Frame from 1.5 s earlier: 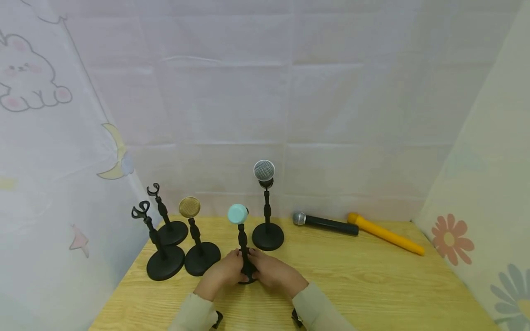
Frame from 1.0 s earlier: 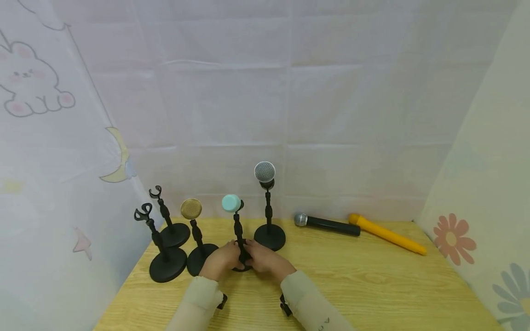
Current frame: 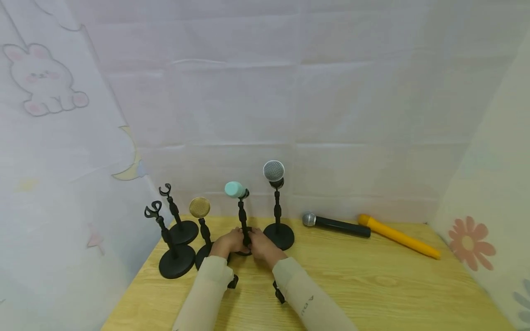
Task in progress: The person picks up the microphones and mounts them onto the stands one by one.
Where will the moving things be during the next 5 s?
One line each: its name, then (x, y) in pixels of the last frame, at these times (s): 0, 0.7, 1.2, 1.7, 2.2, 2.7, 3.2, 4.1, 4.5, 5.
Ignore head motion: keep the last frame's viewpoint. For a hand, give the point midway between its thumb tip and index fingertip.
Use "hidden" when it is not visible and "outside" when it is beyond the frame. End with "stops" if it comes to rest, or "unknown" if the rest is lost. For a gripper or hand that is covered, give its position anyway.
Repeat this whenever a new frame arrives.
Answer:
left hand: (251, 242) (254, 245) (254, 257) (231, 267) (202, 267) (182, 264) (179, 260) stops
right hand: (251, 240) (256, 240) (269, 243) (295, 242) (319, 238) (336, 235) (347, 233) (340, 226) stops

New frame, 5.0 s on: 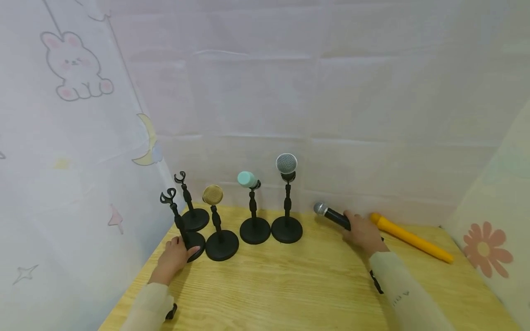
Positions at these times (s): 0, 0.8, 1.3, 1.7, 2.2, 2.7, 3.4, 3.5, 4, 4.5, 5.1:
black microphone with silver head: (343, 222) (346, 222) (346, 222) (348, 221) (349, 221) (354, 219) (358, 216) (358, 215) (359, 215) (352, 213) (349, 213)
black microphone stand: (181, 225) (180, 240) (185, 250) (189, 254) (204, 259) (219, 261) (251, 261) (256, 261) (272, 262) (287, 265) (301, 269)
left hand: (193, 244) (193, 258) (199, 270) (204, 274) (215, 282) (228, 284) (260, 286) (264, 286) (279, 286) (295, 289) (307, 293)
right hand: (350, 225) (351, 229) (347, 226) (350, 228) (351, 226) (353, 222) (357, 219) (357, 218) (357, 218) (351, 217) (346, 215)

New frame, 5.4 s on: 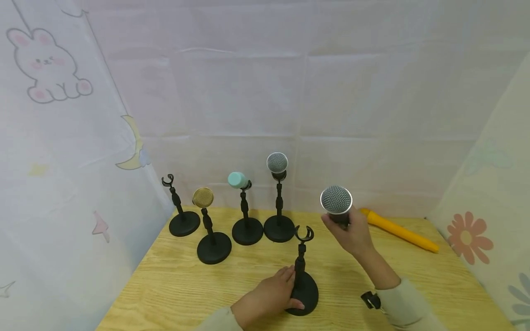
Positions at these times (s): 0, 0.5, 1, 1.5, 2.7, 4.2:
black microphone with silver head: (339, 210) (334, 207) (324, 212) (319, 225) (316, 233) (317, 237)
right hand: (335, 214) (326, 216) (316, 218) (308, 220) (303, 224) (301, 232)

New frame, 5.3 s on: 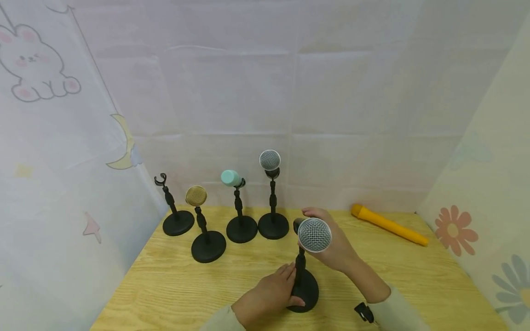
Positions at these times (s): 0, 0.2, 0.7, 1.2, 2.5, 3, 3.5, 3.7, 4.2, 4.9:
black microphone with silver head: (311, 234) (311, 234) (311, 234) (311, 234) (312, 229) (311, 220) (314, 209) (315, 204) (317, 197) (318, 187)
black microphone stand: (301, 266) (301, 265) (301, 266) (301, 266) (301, 262) (302, 253) (304, 243) (305, 240) (307, 234) (307, 223)
left hand: (307, 290) (307, 289) (304, 290) (299, 290) (300, 286) (301, 278) (303, 268) (304, 264) (305, 258) (307, 247)
right hand: (307, 230) (315, 232) (316, 249) (308, 274) (309, 288) (309, 279) (311, 270) (312, 266) (313, 259) (313, 247)

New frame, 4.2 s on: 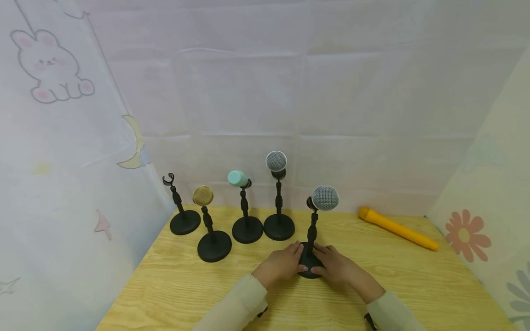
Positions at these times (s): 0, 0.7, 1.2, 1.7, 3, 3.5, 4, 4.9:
black microphone with silver head: (323, 199) (324, 188) (322, 185) (322, 180) (324, 174) stops
black microphone stand: (312, 235) (313, 225) (313, 221) (314, 217) (314, 210) stops
left hand: (310, 260) (312, 249) (314, 244) (314, 239) (314, 233) (314, 232) (312, 239) (273, 250)
right hand: (318, 261) (319, 249) (319, 244) (319, 239) (319, 232) (319, 231) (321, 232) (359, 230)

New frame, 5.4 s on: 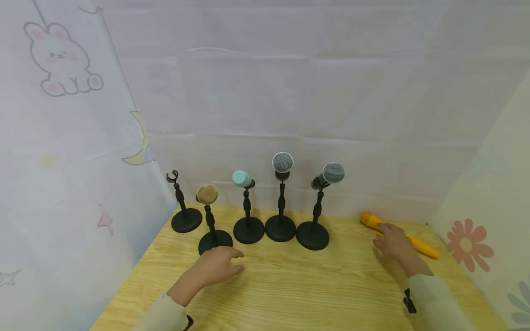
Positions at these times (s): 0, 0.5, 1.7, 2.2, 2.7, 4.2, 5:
black microphone stand: (181, 200) (181, 200) (181, 200) (181, 200) (180, 199) (179, 213) (175, 221)
yellow microphone: (399, 234) (399, 234) (399, 236) (397, 240) (394, 242) (391, 239) (388, 239)
left hand: (248, 265) (207, 255) (187, 226) (189, 224) (190, 219) (190, 233) (186, 241)
right hand: (383, 234) (395, 234) (399, 236) (402, 239) (400, 244) (391, 240) (389, 239)

